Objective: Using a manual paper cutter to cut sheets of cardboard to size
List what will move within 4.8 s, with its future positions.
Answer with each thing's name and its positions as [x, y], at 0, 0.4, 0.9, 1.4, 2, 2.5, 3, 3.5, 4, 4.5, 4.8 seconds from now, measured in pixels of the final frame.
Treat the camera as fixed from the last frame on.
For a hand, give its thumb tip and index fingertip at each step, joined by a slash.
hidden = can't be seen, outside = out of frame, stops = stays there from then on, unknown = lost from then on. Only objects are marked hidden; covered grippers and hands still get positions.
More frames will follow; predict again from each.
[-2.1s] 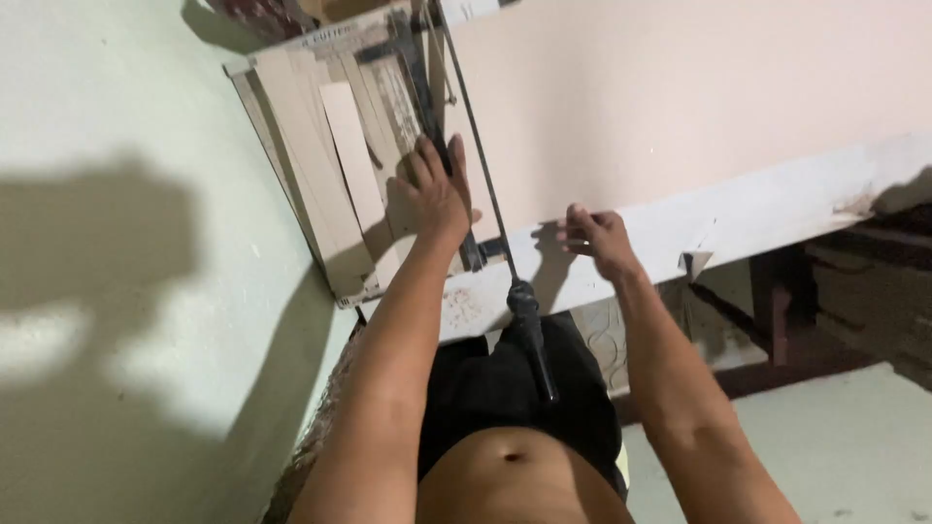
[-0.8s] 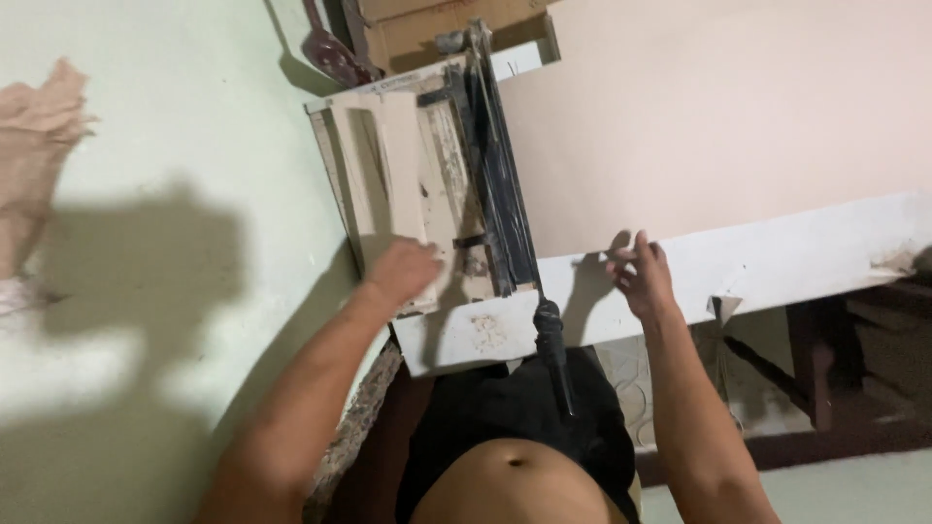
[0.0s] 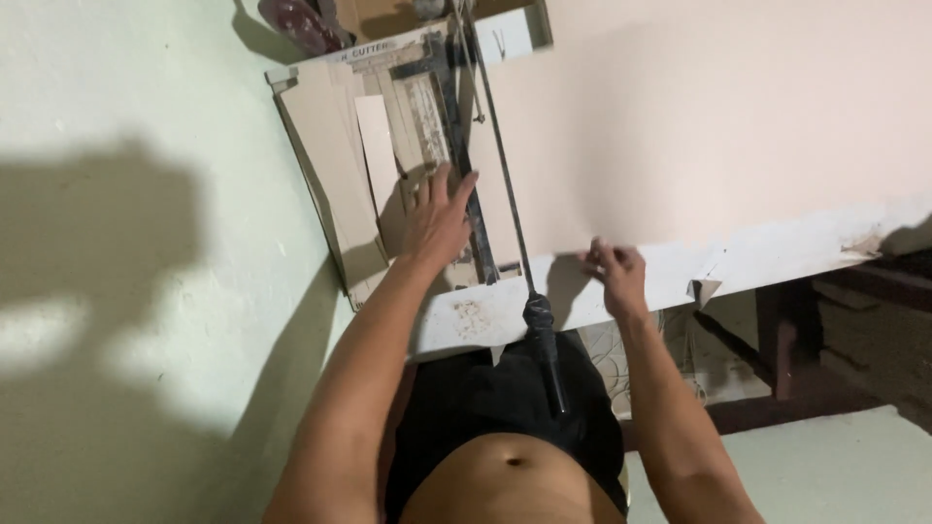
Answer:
paper cutter blade arm with black handle: [518, 236] [518, 236] [505, 201] [512, 234] [512, 234] [508, 201] [520, 231] stops
large beige cardboard sheet: [699, 138] [701, 114] [726, 114] [742, 121] [709, 123] [731, 116] [731, 116] [722, 133] [726, 116] [716, 121] [716, 121]
narrow cardboard strip: hidden hidden [482, 148] [426, 169] [337, 177] hidden hidden hidden hidden hidden hidden
narrow cardboard strip: hidden hidden hidden hidden hidden [485, 147] [478, 164] [376, 157] [369, 160] stops
narrow cardboard strip: hidden hidden hidden hidden hidden hidden hidden hidden hidden [482, 143] [473, 171]
left hand: [468, 218]/[473, 171] [489, 224]/[472, 152] [486, 226]/[471, 153] [471, 277]/[470, 282] [495, 232]/[477, 159] [490, 232]/[475, 159] [479, 248]/[492, 234] [430, 256]/[449, 224] [493, 230]/[477, 154] [488, 211]/[495, 168] [455, 228]/[448, 232]
right hand: [597, 240]/[597, 243] [582, 227]/[579, 253] [522, 328]/[532, 279] [638, 203]/[636, 219] [594, 221]/[586, 241] [525, 319]/[537, 275] [592, 258]/[607, 253] [597, 235]/[598, 245] [558, 268]/[573, 243] [523, 358]/[553, 297] [622, 226]/[633, 235]

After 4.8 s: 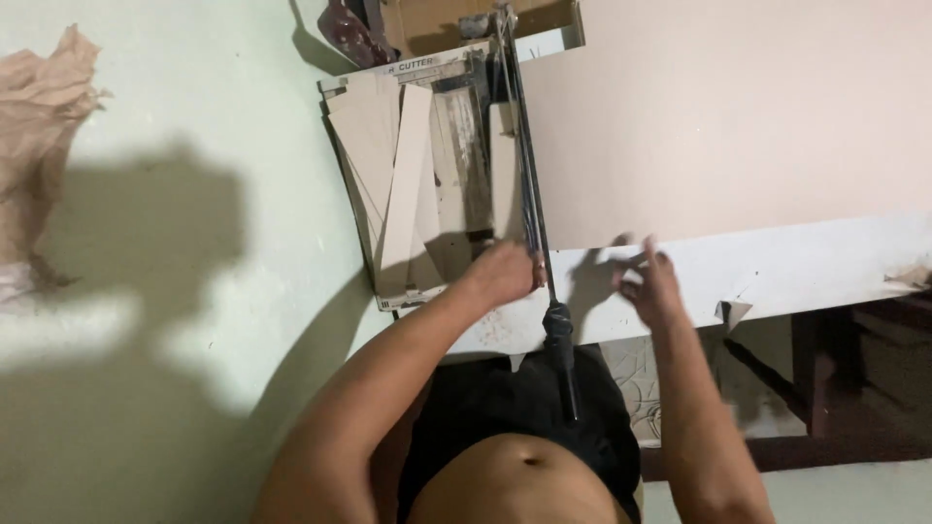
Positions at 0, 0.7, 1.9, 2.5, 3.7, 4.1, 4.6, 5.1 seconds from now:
large beige cardboard sheet: [735, 140] [734, 126] [693, 123] [742, 140] [757, 133] [749, 154] [733, 154] [726, 148]
narrow cardboard strip: [504, 178] [374, 176] hidden hidden hidden hidden hidden hidden
narrow cardboard strip: hidden hidden hidden hidden [511, 152] [378, 173] hidden hidden
left hand: [483, 231]/[476, 235] [522, 213]/[501, 170] [507, 202]/[505, 158] [517, 218]/[504, 158] [545, 231]/[533, 217] [408, 264]/[416, 254] [400, 185]/[340, 166] [453, 193]/[404, 145]
right hand: [649, 239]/[660, 249] [607, 240]/[595, 262] [564, 282]/[557, 267] [623, 233]/[631, 243] [585, 312]/[578, 292] [660, 240]/[659, 250] [623, 250]/[613, 263] [616, 241]/[607, 253]

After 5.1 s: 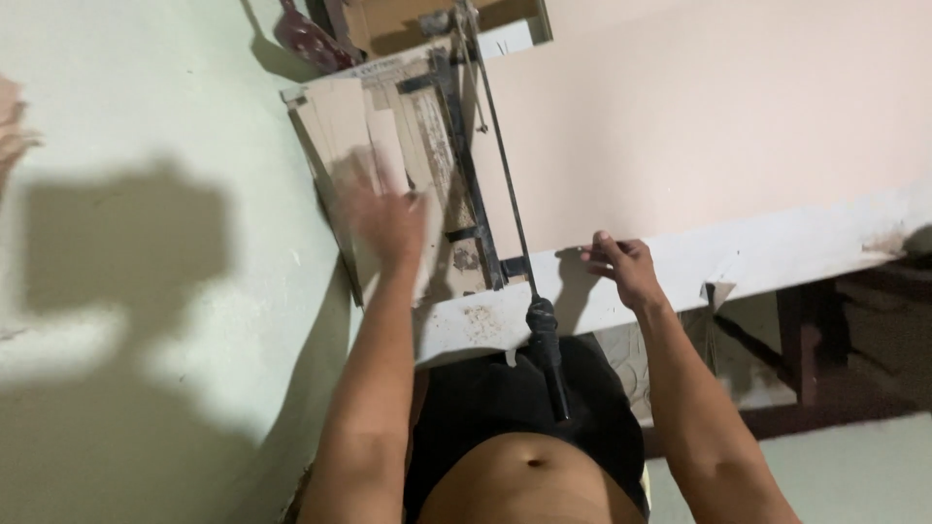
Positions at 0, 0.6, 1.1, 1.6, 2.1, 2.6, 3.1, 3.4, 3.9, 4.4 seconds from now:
paper cutter blade arm with black handle: [521, 236] [523, 241] [513, 208] [524, 239] [524, 239] [524, 239] [515, 208] [527, 230] stops
large beige cardboard sheet: [702, 131] [705, 133] [714, 130] [714, 130] [697, 156] [684, 146] [699, 130] [699, 130] [707, 139] [671, 142]
narrow cardboard strip: hidden hidden [491, 155] [466, 177] [358, 179] [350, 180] hidden hidden hidden hidden
narrow cardboard strip: hidden hidden hidden hidden hidden hidden [491, 155] [492, 160] [349, 169] [350, 177]
left hand: [429, 197]/[373, 152] [494, 236]/[477, 163] [493, 238]/[477, 164] [488, 271]/[490, 275] [444, 260]/[461, 241] [498, 233]/[478, 158] [496, 230]/[478, 157] [503, 228]/[512, 216] [401, 265]/[415, 258] [501, 235]/[485, 160]
right hand: [598, 233]/[591, 245] [519, 320]/[556, 267] [533, 330]/[544, 285] [609, 245]/[622, 245] [614, 255]/[604, 264] [601, 234]/[597, 248] [537, 327]/[544, 277] [549, 346]/[567, 292] [638, 235]/[648, 243] [596, 232]/[589, 247]

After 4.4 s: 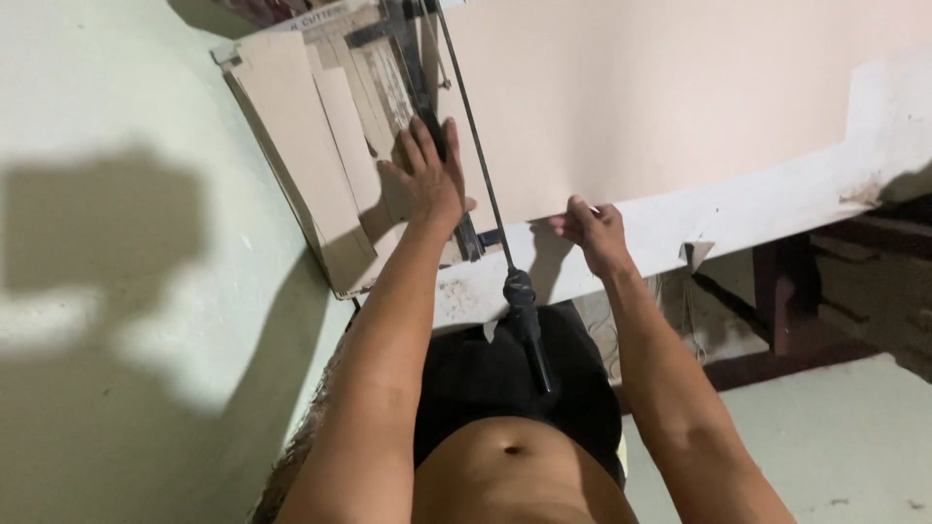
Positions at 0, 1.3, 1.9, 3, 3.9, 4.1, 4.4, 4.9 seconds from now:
large beige cardboard sheet: [648, 96] [681, 82] [644, 90] [653, 72] [781, 104] [810, 111] [705, 92] [709, 103]
pile of cardboard strips: [297, 153] [297, 153] [297, 153] [297, 153] [314, 156] [313, 159] [312, 158] [314, 172]
narrow cardboard strip: hidden hidden hidden [378, 147] [304, 145] hidden hidden hidden
left hand: [471, 206]/[449, 123] [377, 248]/[380, 251] [479, 200]/[449, 122] [454, 254]/[461, 251] [341, 197]/[291, 176] [359, 209]/[288, 183] [366, 244]/[305, 220] [402, 281]/[334, 243]
right hand: [571, 198]/[564, 213] [621, 182]/[627, 185] [575, 193]/[570, 204] [613, 215]/[615, 209] unknown

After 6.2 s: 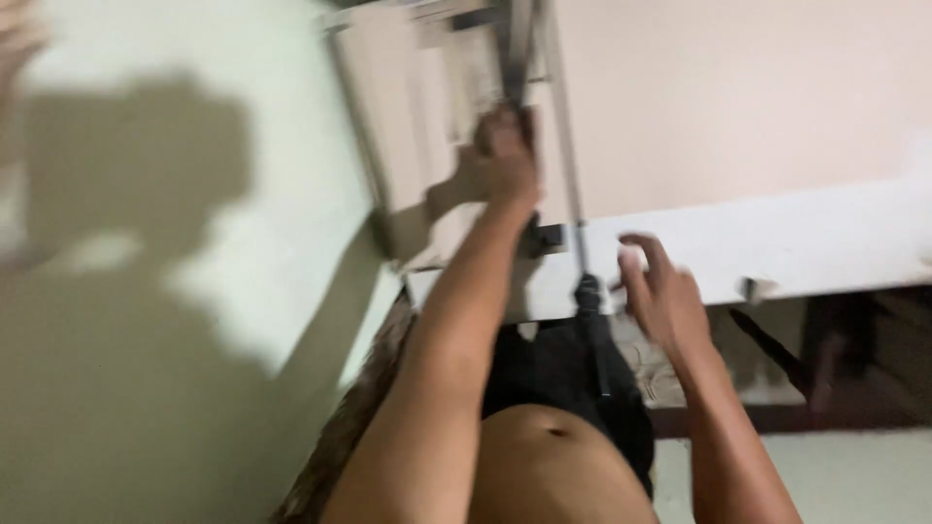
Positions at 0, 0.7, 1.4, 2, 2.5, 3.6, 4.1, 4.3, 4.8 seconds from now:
paper cutter blade arm with black handle: [577, 215] [569, 221] [567, 218] [554, 210] [554, 210] [549, 180] [560, 201] [552, 195] [573, 216]
large beige cardboard sheet: [721, 105] [710, 116] [737, 112] [744, 123] [718, 121] [711, 109] [725, 114] [731, 122] [731, 122]
narrow cardboard strip: hidden hidden [531, 132] [482, 149] [375, 113] [388, 125] stops
narrow cardboard strip: hidden hidden hidden hidden hidden hidden hidden [535, 133] [480, 141]
left hand: [510, 137]/[492, 123] [528, 204]/[523, 125] [539, 190]/[552, 170] [510, 265]/[502, 272] [398, 218]/[401, 222] [531, 204]/[524, 120] [537, 201]/[531, 130] [534, 202]/[533, 127] [517, 256]/[512, 260]
right hand: [611, 251]/[612, 241] [541, 340]/[588, 275] [572, 346]/[609, 280] [690, 208]/[688, 223] [646, 211]/[638, 224] [555, 306]/[576, 268] [560, 321]/[583, 274] [562, 312]/[582, 271] [593, 327]/[599, 275]

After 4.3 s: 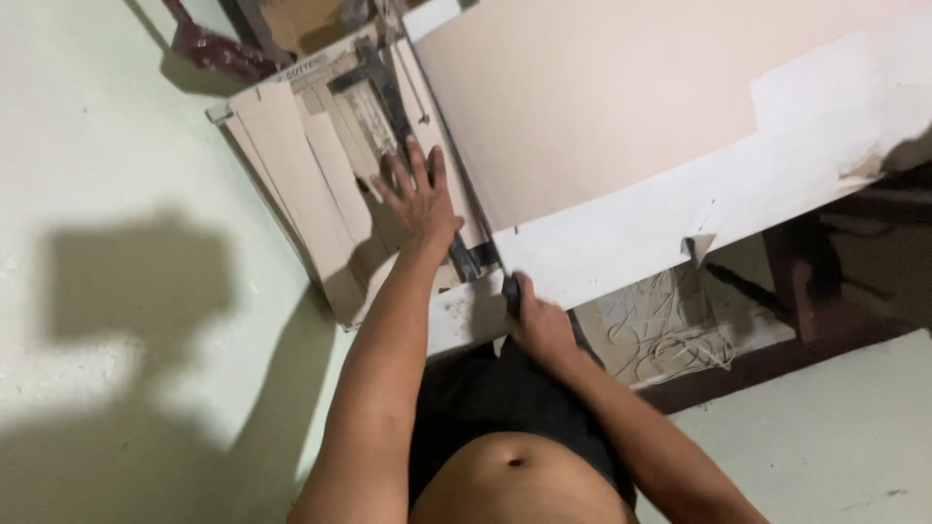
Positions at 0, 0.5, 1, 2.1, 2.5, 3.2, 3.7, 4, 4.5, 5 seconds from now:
paper cutter blade arm with black handle: [475, 201] [472, 226] [482, 223] [482, 223] [477, 193] [477, 227] [481, 222] [481, 222] [481, 222] [474, 190]
large beige cardboard sheet: [597, 102] [597, 102] [597, 102] [578, 98] [579, 95] [579, 95] [590, 87] [580, 125] [564, 108] [564, 96]
narrow cardboard strip: [441, 146] [390, 166] [295, 166] hidden hidden hidden hidden hidden hidden hidden
narrow cardboard strip: hidden hidden hidden hidden [441, 133] [427, 136] [280, 170] [286, 172] hidden hidden
left hand: [461, 211]/[438, 141] [456, 267]/[454, 272] [347, 200]/[290, 175] [456, 206]/[420, 137] [455, 205]/[424, 131] [477, 189]/[458, 189] [337, 263]/[348, 262] [363, 244]/[365, 234] [469, 211]/[429, 139] [460, 211]/[427, 137]
right hand: [511, 311]/[522, 267] [510, 330]/[515, 274] [584, 204]/[605, 204] [507, 260]/[532, 225] [511, 319]/[514, 267] [505, 353]/[530, 273] [596, 175]/[606, 187] [584, 216]/[593, 227] [549, 201]/[552, 222] [508, 306]/[515, 258]

